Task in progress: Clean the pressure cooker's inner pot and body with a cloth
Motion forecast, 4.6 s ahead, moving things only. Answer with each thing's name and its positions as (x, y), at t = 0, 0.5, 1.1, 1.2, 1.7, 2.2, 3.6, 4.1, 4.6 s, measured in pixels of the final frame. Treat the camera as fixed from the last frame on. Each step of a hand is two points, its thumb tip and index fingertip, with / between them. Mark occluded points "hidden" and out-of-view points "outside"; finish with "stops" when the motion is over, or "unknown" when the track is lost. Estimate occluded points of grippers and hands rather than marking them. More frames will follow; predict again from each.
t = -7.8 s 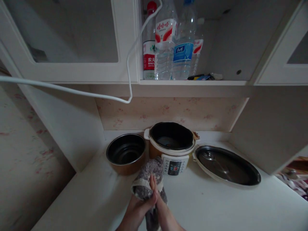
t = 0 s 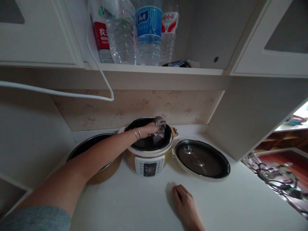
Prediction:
gray-brown cleaning cloth: (159, 128) (167, 140) (168, 204) (169, 211) (189, 210) (185, 206) stops
copper-colored inner pot with black lining: (95, 159) (95, 159) (95, 159) (95, 159) (95, 159) (95, 159) (119, 116) (146, 125) (147, 133)
left hand: (162, 133)/(163, 129) (156, 154)/(164, 148) outside/(167, 218) outside/(170, 226) outside/(141, 223) (55, 188)/(60, 181) (85, 116)/(94, 113) (124, 122)/(127, 125) (129, 135)/(132, 136)

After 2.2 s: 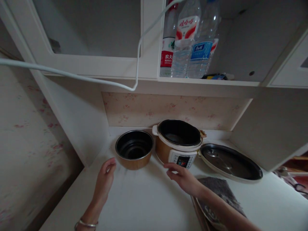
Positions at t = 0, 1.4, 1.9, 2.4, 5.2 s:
copper-colored inner pot with black lining: (135, 149) (175, 113) (185, 123) (182, 131) (179, 133)
left hand: (116, 163)/(115, 160) (157, 111)/(157, 110) (170, 119)/(169, 122) (167, 131)/(168, 132) (158, 149)/(158, 132)
right hand: (167, 171)/(164, 167) (198, 113)/(192, 113) (205, 122)/(198, 122) unknown

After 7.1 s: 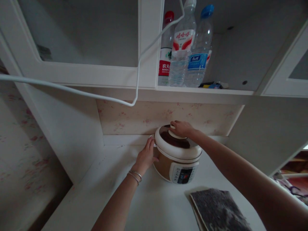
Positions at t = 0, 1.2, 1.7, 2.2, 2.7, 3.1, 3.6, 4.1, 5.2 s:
gray-brown cleaning cloth: (218, 210) (221, 215) (227, 194) (189, 133) (180, 125) (187, 131) (196, 141) (185, 132) (193, 137)
right hand: (169, 128)/(172, 125) outside/(212, 212) (233, 198)/(229, 189) (191, 129)/(189, 125) (171, 120)/(169, 124) (183, 121)/(179, 122) (189, 147)/(185, 138) (178, 120)/(175, 120) (188, 132)/(185, 125)

